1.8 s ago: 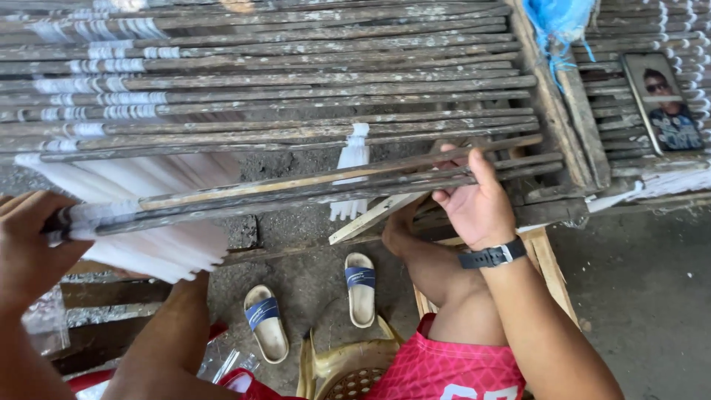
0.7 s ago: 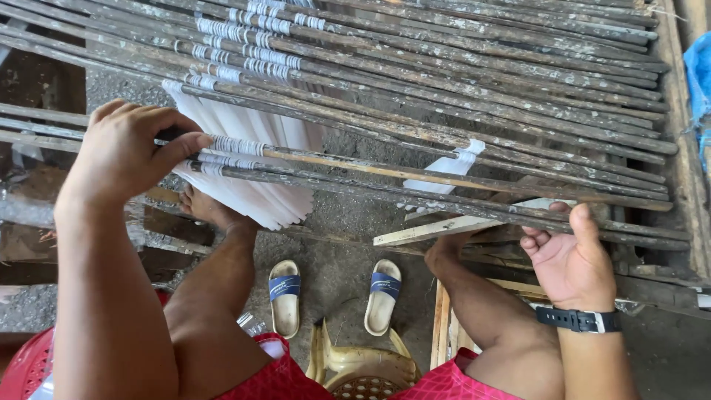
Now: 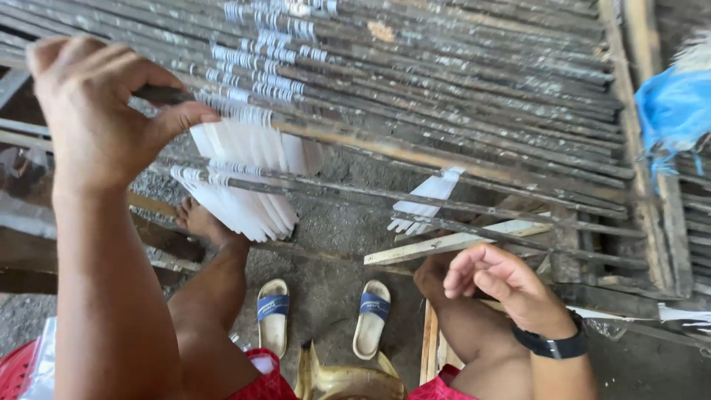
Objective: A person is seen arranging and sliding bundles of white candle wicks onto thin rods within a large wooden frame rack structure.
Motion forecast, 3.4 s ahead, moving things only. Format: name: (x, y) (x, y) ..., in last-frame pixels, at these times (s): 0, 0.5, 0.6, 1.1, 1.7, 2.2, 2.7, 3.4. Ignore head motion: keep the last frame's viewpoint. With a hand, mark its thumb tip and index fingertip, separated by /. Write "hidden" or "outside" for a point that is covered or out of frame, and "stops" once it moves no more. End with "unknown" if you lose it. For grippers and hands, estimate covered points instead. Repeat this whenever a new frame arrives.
tan wooden rod with hanging white candles: (264, 118) (360, 65) (363, 67) (381, 66) (382, 79) (383, 89) (357, 81) (360, 80)
small bundle of white candles: hidden hidden hidden (419, 126) (415, 139) (405, 155) (399, 142) (395, 144)
left hand: (223, 121)/(166, 91) (298, 100)/(202, 62) (310, 91)/(219, 49) (337, 90)/(268, 56) (343, 106)/(274, 66) (351, 111)/(282, 74) (328, 102)/(265, 62) (327, 99)/(266, 61)
right hand: (479, 274)/(455, 272) (348, 168)/(368, 116) (360, 143)/(370, 113) (405, 118)/(400, 113) (377, 134)/(391, 120) (412, 135)/(412, 125) (380, 143)/(380, 130) (435, 135)/(432, 108)

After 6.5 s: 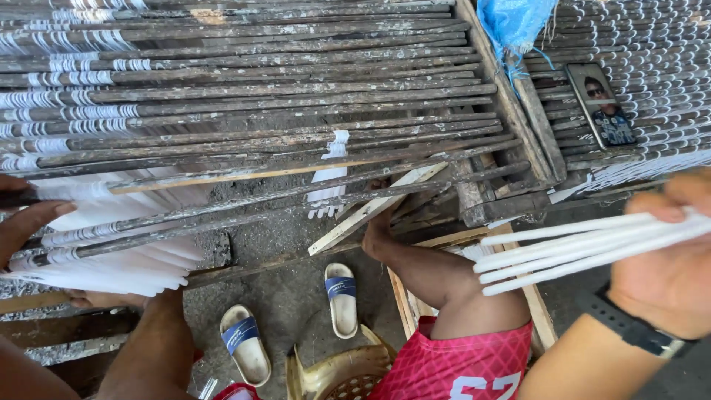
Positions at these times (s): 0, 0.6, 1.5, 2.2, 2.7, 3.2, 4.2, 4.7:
tan wooden rod with hanging white candles: (109, 188) (50, 192) stops
dark wooden rod with hanging white candles: (106, 230) (117, 186) (185, 194) (176, 188) (158, 176) (107, 151) (177, 175) (95, 192)
small bundle of white candles: (589, 247) (494, 237) (519, 192) (535, 193) (440, 213) (510, 112) (444, 169) (370, 187)
left hand: (71, 209)/(40, 181) (257, 201)/(242, 202) (237, 197)/(206, 202) (232, 191)/(197, 195) (220, 174)/(179, 179) (186, 139)/(138, 146) (240, 170)/(198, 170) (250, 176)/(218, 179)
right hand: outside (573, 177)/(575, 182) (601, 122)/(607, 120) (616, 123)/(616, 132) (444, 184)/(442, 173) (490, 100)/(488, 105) (492, 131)/(482, 114) (399, 158)/(381, 146)

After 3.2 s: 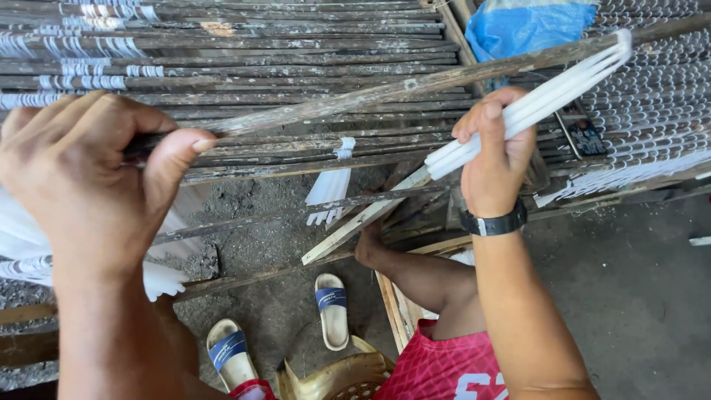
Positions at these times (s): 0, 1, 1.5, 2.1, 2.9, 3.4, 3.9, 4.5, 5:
tan wooden rod with hanging white candles: (200, 176) (200, 176) (200, 176) (200, 176) (136, 174) (132, 176) (35, 97) (128, 37) (178, 43)
dark wooden rod with hanging white candles: (139, 147) (204, 172) (117, 188) outside (146, 189) stops
small bundle of white candles: (520, 113) (449, 168) (368, 184) (307, 209) (326, 204) stops
left hand: (218, 136)/(165, 144) (254, 171)/(211, 171) (265, 177)/(229, 180) (182, 149)/(158, 162) (68, 200)/(44, 172) (58, 195)/(21, 172) outside (72, 83)/(28, 65) (123, 95)/(82, 68)
right hand: (492, 107)/(488, 112) (485, 138)/(476, 123) (402, 162)/(386, 150) (385, 170)/(378, 164) (394, 161)/(387, 161) (395, 164)/(389, 165) (377, 146)/(369, 145) (202, 108)/(201, 86) (247, 97)/(253, 83)

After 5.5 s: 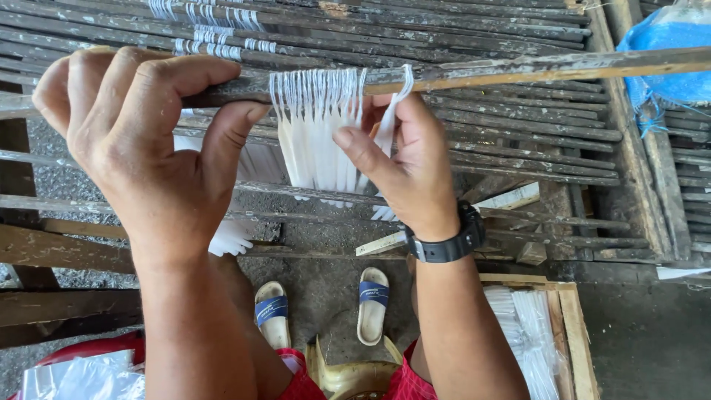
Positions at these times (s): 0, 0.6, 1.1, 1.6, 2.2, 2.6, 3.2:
tan wooden rod with hanging white candles: (355, 82) (341, 80) (333, 82) (329, 83) (295, 70) (293, 69) (309, 72)
small bundle of white candles: (382, 139) (381, 144) (367, 146) (385, 146) (379, 134) stops
left hand: (261, 114)/(229, 73) (260, 112)/(219, 73) (258, 112)/(211, 80) (259, 112)/(209, 82) (226, 99)/(177, 77) (217, 103)/(171, 79) (236, 110)/(188, 84)
right hand: (347, 127)/(362, 110) (371, 123)/(369, 103) (352, 138)/(355, 110) (404, 111)/(412, 104) (418, 117)/(405, 73) (426, 109)/(425, 67) (401, 115)/(421, 84)

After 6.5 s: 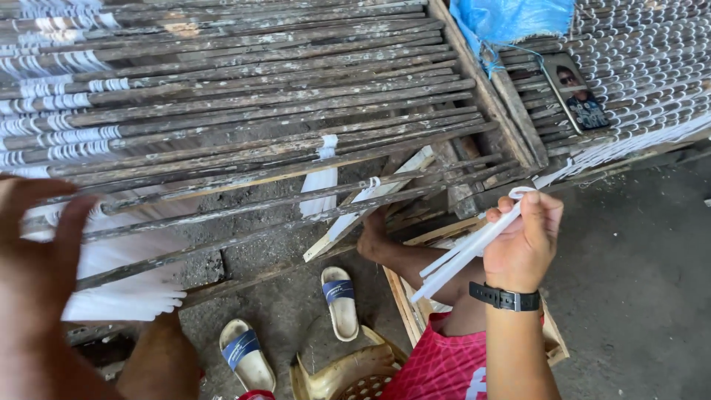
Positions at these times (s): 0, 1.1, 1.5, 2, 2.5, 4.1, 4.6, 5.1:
dark wooden rod with hanging white candles: (91, 236) (91, 236) (91, 236) (91, 236) (91, 236) (91, 236) (30, 229) (84, 222)
dark wooden rod with hanging white candles: (83, 283) (45, 290) (62, 291) (60, 283) (46, 284) (33, 285) (106, 255) (106, 255)
small bundle of white candles: (467, 249) (471, 247) (485, 226) (494, 220) (478, 222) (299, 237) stops
right hand: (535, 199)/(536, 204) (547, 193)/(548, 199) (558, 167)/(568, 167) (574, 158)/(577, 162) (572, 164)/(552, 164) (353, 244)/(341, 243) unknown

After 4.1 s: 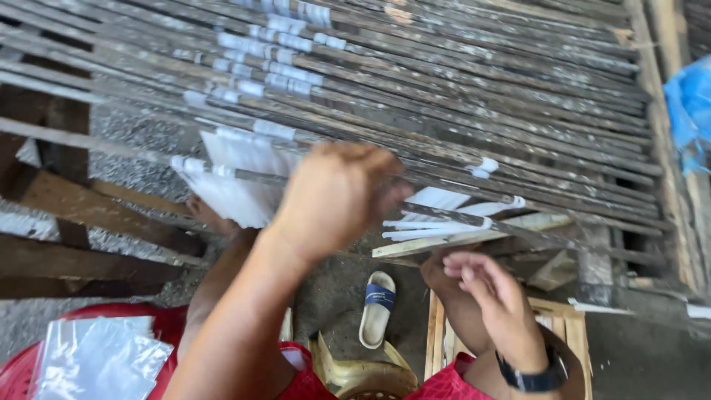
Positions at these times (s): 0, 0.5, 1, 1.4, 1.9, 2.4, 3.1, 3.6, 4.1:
dark wooden rod with hanging white candles: (261, 140) (233, 128) (270, 140) (280, 139) (248, 132) (257, 151) (254, 153) (248, 159) (243, 156)
dark wooden rod with hanging white candles: (233, 173) (278, 174) (278, 174) (278, 174) (278, 174) (278, 174) (230, 174) (238, 178) (238, 178)
left hand: (403, 185)/(387, 174) (214, 120)/(190, 105) (294, 126)/(232, 99) (275, 117)/(246, 113) (212, 120)/(195, 114) (213, 128)/(186, 125) (206, 122)/(179, 128) (214, 113)/(195, 140) (208, 110)/(191, 136)

